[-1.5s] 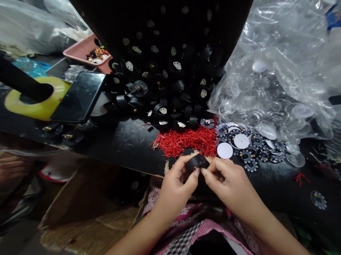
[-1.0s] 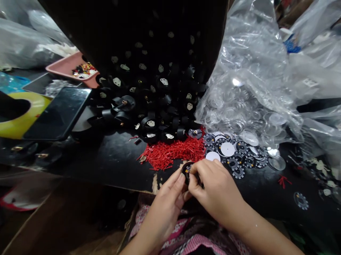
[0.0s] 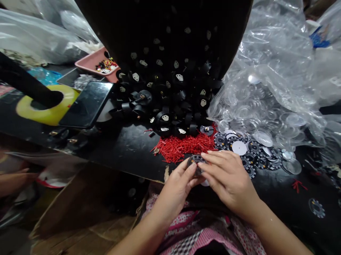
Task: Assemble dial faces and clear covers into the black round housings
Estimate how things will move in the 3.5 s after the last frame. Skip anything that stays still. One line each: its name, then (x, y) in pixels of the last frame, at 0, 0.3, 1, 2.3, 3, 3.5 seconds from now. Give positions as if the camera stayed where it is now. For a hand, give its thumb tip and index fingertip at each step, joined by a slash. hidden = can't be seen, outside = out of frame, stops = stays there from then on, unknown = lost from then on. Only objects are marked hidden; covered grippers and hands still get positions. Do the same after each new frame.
black round housing: (197, 166) (207, 177) (143, 142) hidden hidden hidden
black round housing: hidden hidden hidden (194, 164) (204, 170) (166, 176)
printed dial face: hidden hidden hidden (208, 172) (208, 172) (167, 176)
clear round cover: (198, 164) (208, 178) hidden hidden hidden hidden
left hand: (196, 161)/(202, 156) (211, 181)/(213, 162) (149, 141)/(150, 130) (185, 158)/(196, 153) (203, 172)/(206, 160) (171, 178)/(171, 166)
right hand: (206, 170)/(199, 163) (211, 155)/(211, 172) (198, 172)/(195, 174) (211, 168)/(207, 163) (210, 166)/(214, 170) (190, 171)/(186, 170)

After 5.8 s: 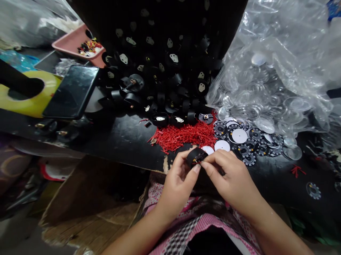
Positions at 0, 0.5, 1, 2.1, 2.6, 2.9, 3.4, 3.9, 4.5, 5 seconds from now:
black round housing: (197, 157) (197, 160) (199, 158) (206, 163) (200, 172) (181, 180) hidden hidden hidden hidden
black round housing: (161, 120) (161, 120) (161, 120) (161, 120) (161, 120) (161, 120) (161, 120) (188, 171) (187, 157) (195, 157)
printed dial face: (198, 159) (199, 163) (202, 158) (207, 163) hidden hidden hidden hidden hidden hidden
printed dial face: (207, 151) (207, 151) (207, 151) (207, 151) (207, 151) (207, 151) (207, 151) (207, 151) (207, 155) (210, 164)
clear round cover: hidden hidden hidden (207, 163) (202, 174) (182, 182) hidden hidden hidden hidden
left hand: (199, 164)/(198, 153) (197, 166)/(199, 154) (197, 157)/(202, 150) (208, 162)/(209, 148) (205, 172)/(207, 158) (173, 181)/(176, 169) (164, 122)/(152, 108) (186, 176)/(188, 159) (178, 153)/(187, 147) (190, 157)/(194, 148)
right hand: (205, 163)/(205, 171) (203, 166)/(209, 178) (207, 157)/(206, 164) (211, 154)/(203, 151) (204, 150)/(206, 167) (193, 156)/(195, 167) (196, 170)/(192, 176) (197, 168)/(201, 176) (213, 158)/(207, 157) (211, 158)/(206, 153)

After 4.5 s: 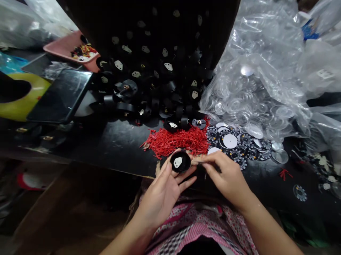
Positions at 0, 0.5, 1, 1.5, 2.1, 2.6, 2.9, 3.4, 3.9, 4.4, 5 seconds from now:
black round housing: (180, 162) (188, 163) (196, 169) (187, 182) (149, 168) (186, 159) (187, 161) (185, 167) (189, 162) (192, 162) (201, 166)
printed dial face: (199, 160) (201, 169) (198, 170) (187, 182) (147, 169) (186, 160) (189, 163) (187, 170) (190, 163) (195, 161) (202, 166)
red pointer needle: hidden hidden hidden hidden hidden (185, 165) (189, 166) (188, 172) (191, 163) (193, 162) (200, 166)
left hand: (171, 159)/(180, 152) (182, 163)/(187, 154) (193, 169)/(198, 159) (187, 184)/(188, 169) (142, 170)/(147, 161) (183, 162)/(182, 150) (189, 166)/(189, 154) (187, 173)/(187, 162) (191, 169)/(191, 153) (190, 162)/(192, 151) (193, 160)/(201, 156)
right hand: (206, 163)/(200, 162) (203, 164)/(199, 158) (200, 164)/(201, 163) (196, 178)/(189, 171) (165, 161)/(168, 163) (192, 165)/(191, 170) (194, 166)/(194, 172) (195, 172)/(195, 181) (196, 166)/(193, 167) (220, 140)/(217, 141) (234, 125)/(234, 121)

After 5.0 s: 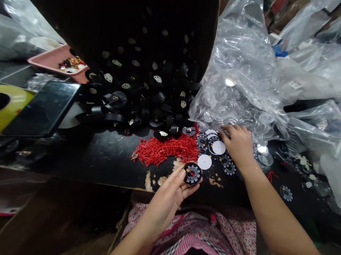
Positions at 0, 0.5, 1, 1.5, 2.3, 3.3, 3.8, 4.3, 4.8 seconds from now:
black round housing: (192, 174) (191, 169) (188, 183) hidden hidden hidden hidden hidden hidden
black round housing: (162, 134) (162, 134) (162, 134) (162, 134) (190, 187) (183, 169) (192, 172) (195, 172) (177, 184)
printed dial face: (205, 161) (205, 161) (205, 161) (205, 161) (205, 161) (206, 167) (196, 173) (197, 174) (181, 174)
clear round cover: hidden (192, 167) (190, 185) hidden hidden hidden hidden hidden hidden
left hand: (184, 167)/(192, 163) (189, 165)/(195, 161) (186, 190)/(189, 172) (159, 145)/(150, 130) (184, 186)/(190, 174) (175, 167)/(184, 159) (188, 172)/(192, 160) (192, 176)/(194, 162) (170, 191)/(185, 176)
right hand: (223, 131)/(223, 128) (197, 173)/(192, 168) (193, 164)/(192, 177) (179, 179)/(178, 187) (201, 171)/(200, 171) (209, 161)/(207, 159) (200, 167)/(201, 168) (200, 167)/(206, 171) (202, 181)/(197, 175)

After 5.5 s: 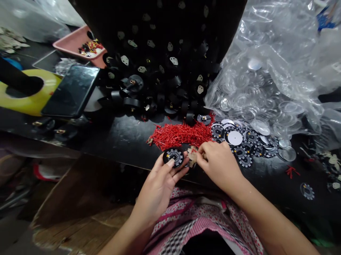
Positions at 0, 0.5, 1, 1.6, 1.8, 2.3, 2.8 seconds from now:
black round housing: (173, 158) (190, 157) (198, 158) (200, 157) (203, 161) (198, 159) (196, 163)
printed dial face: (174, 157) (190, 157) (200, 157) (202, 157) (204, 162) (198, 159) (198, 166)
red pointer needle: hidden (203, 159) (198, 171) (197, 167) (198, 167) (199, 164) (199, 168)
left hand: (176, 156)/(179, 150) (190, 157)/(193, 151) (201, 163)/(197, 147) (206, 165)/(202, 150) (207, 168)/(204, 151) (200, 164)/(200, 151) (201, 169)/(200, 157)
right hand: (197, 152)/(200, 157) (205, 160)/(205, 162) (203, 175)/(204, 180) (203, 171)/(202, 174) (206, 169)/(207, 176) (205, 165)/(203, 170) (206, 168)/(204, 174)

